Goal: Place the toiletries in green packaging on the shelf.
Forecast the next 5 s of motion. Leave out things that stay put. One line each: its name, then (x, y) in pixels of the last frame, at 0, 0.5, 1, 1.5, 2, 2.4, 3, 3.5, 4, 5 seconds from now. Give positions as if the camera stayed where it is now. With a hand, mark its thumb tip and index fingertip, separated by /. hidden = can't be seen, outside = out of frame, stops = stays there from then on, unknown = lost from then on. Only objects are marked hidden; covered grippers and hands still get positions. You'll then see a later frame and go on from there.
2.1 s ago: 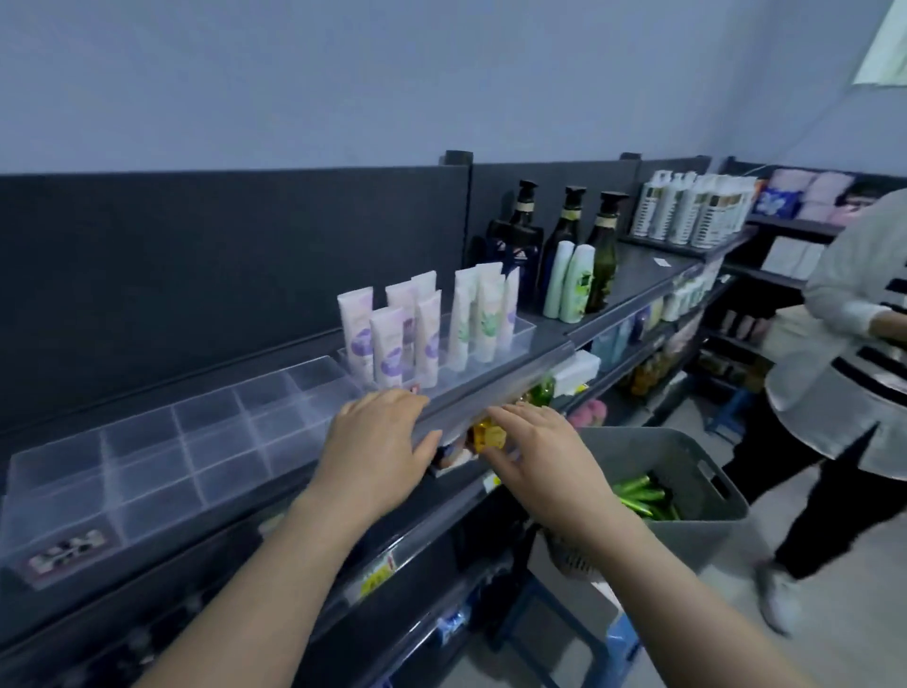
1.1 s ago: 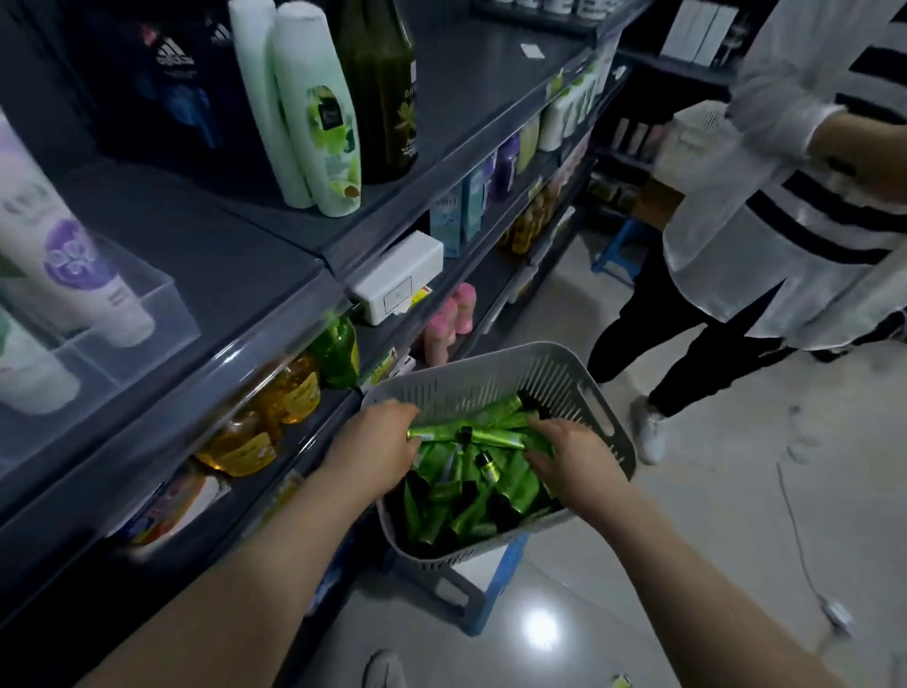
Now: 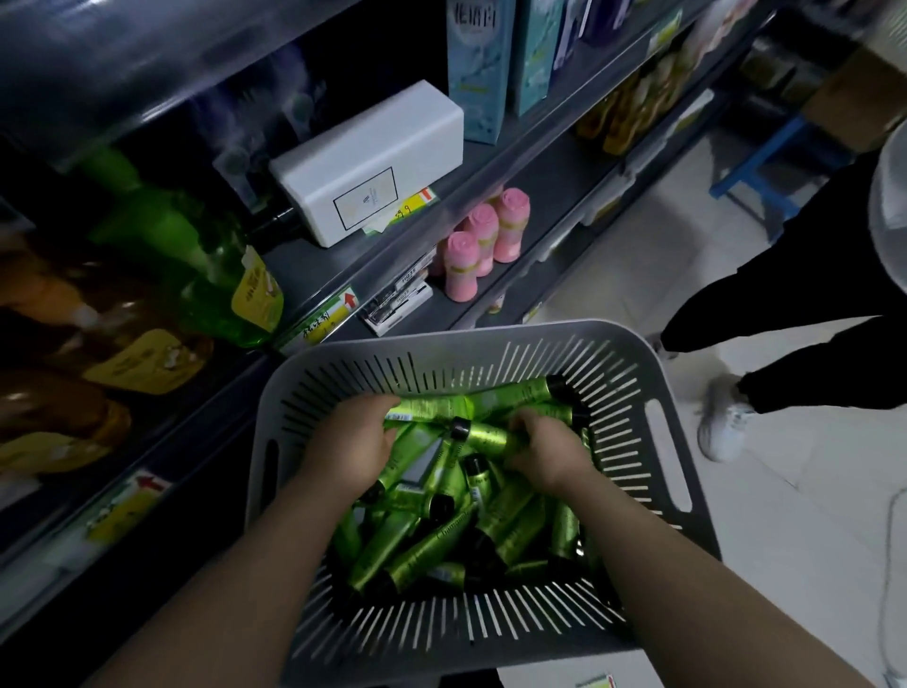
green tube with black cap: hidden hidden (422, 417) (244, 408) hidden hidden hidden hidden hidden hidden
green tube with black cap: (486, 437) (516, 412) (515, 405) (405, 391) outside hidden hidden hidden hidden hidden
left hand: (395, 424)/(395, 390) (418, 423)/(425, 392) (393, 425)/(399, 424) (259, 420)/(253, 418) unknown
right hand: (507, 459)/(508, 429) (530, 445)/(543, 413) (533, 440)/(544, 406) (454, 426)/(459, 384) outside unknown

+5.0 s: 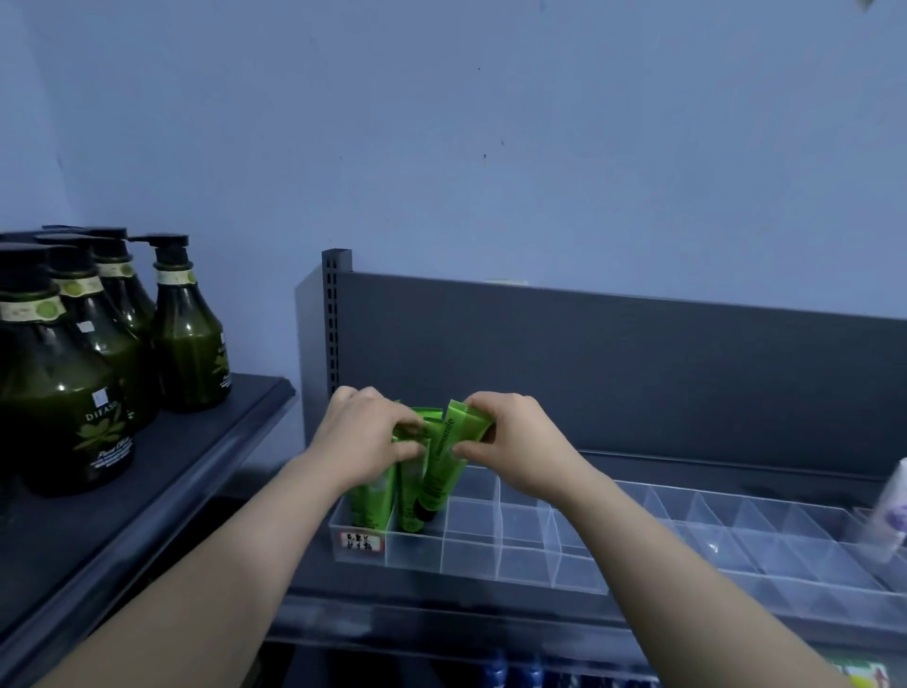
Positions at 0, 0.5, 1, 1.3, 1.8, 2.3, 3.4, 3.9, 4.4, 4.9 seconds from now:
green tube with black cap: (446, 458) (431, 493) (432, 495) (432, 495) hidden hidden hidden hidden hidden hidden
left hand: (430, 437)/(428, 415) (378, 414)/(377, 390) (455, 418)/(450, 387) (629, 466)/(620, 429) outside outside outside outside outside outside
right hand: (457, 448)/(467, 438) (434, 479)/(432, 441) (517, 441)/(525, 405) (683, 504)/(691, 461) outside outside outside outside outside outside

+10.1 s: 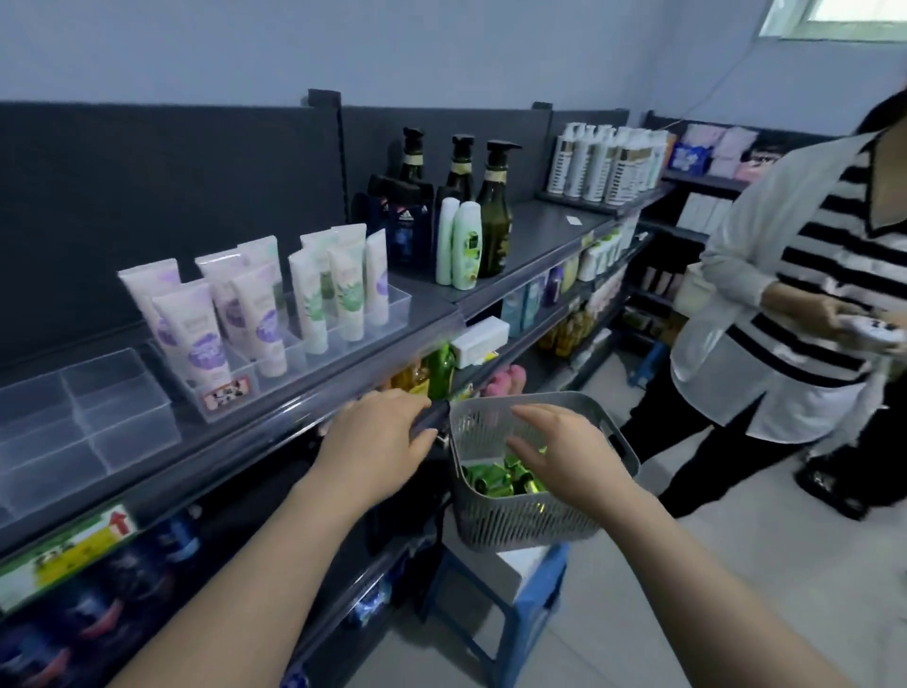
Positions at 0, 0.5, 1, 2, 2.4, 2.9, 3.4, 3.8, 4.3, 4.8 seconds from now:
green tube with black cap: hidden (491, 483) (491, 483) (485, 464) (489, 437) (466, 386) (395, 374) (84, 560) hidden hidden
green tube with black cap: hidden hidden hidden (534, 489) (545, 463) (533, 413) (469, 412) (282, 449) outside outside
left hand: (436, 426)/(427, 410) (505, 419)/(501, 406) (509, 441)/(502, 439) (498, 461)/(482, 452) (503, 437)/(490, 426) (490, 396)/(473, 378) (433, 394)/(411, 367) (154, 545)/(103, 555) unknown
right hand: (508, 434)/(512, 406) (575, 428)/(575, 412) (558, 450)/(558, 438) (529, 489)/(523, 481) (535, 453)/(533, 446) (524, 391)/(538, 399) (472, 390)/(493, 396) (314, 421)/(311, 450) outside outside

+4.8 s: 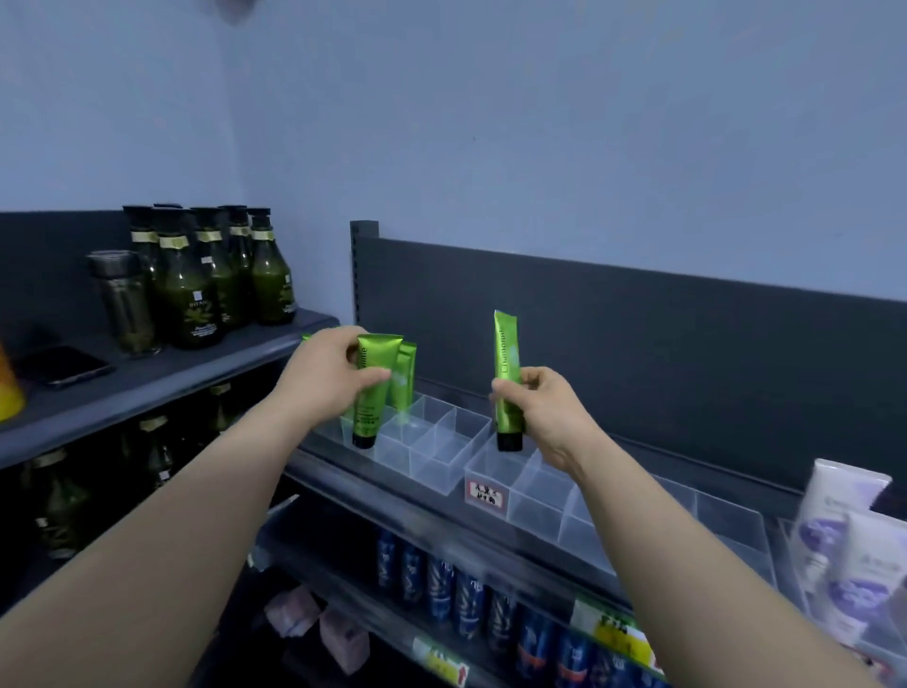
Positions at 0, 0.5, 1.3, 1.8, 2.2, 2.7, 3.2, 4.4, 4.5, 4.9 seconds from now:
green tube with black cap: (507, 380) (465, 344) (396, 367) (350, 377) (353, 390) hidden hidden hidden hidden hidden
left hand: (392, 369)/(380, 359) (383, 358)/(384, 342) (383, 371)/(397, 348) (356, 337)/(369, 326) (346, 338)/(359, 325) (406, 355)/(423, 335) (740, 602)/(762, 567) outside outside outside
right hand: (493, 381)/(501, 378) (469, 336)/(467, 334) (414, 364)/(419, 355) (369, 383)/(370, 368) (367, 391)/(388, 368) (456, 398)/(481, 366) outside/(903, 680) unknown

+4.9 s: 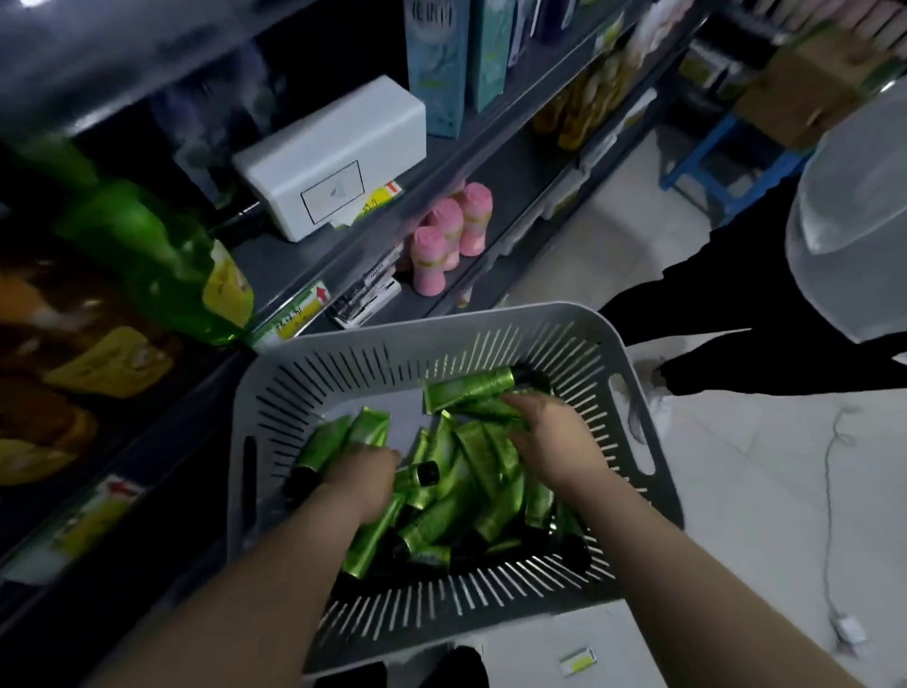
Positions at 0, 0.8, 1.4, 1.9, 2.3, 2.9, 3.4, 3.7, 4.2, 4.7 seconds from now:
green tube with black cap: (410, 477) (380, 411) (223, 501) hidden hidden hidden hidden hidden hidden hidden
green tube with black cap: (473, 389) (453, 407) (391, 396) hidden hidden hidden hidden hidden hidden hidden
left hand: (378, 483)/(394, 474) (380, 418)/(388, 408) (210, 525)/(219, 478) unknown
right hand: (511, 434)/(501, 395) (488, 410)/(477, 385) (445, 428)/(438, 384) unknown

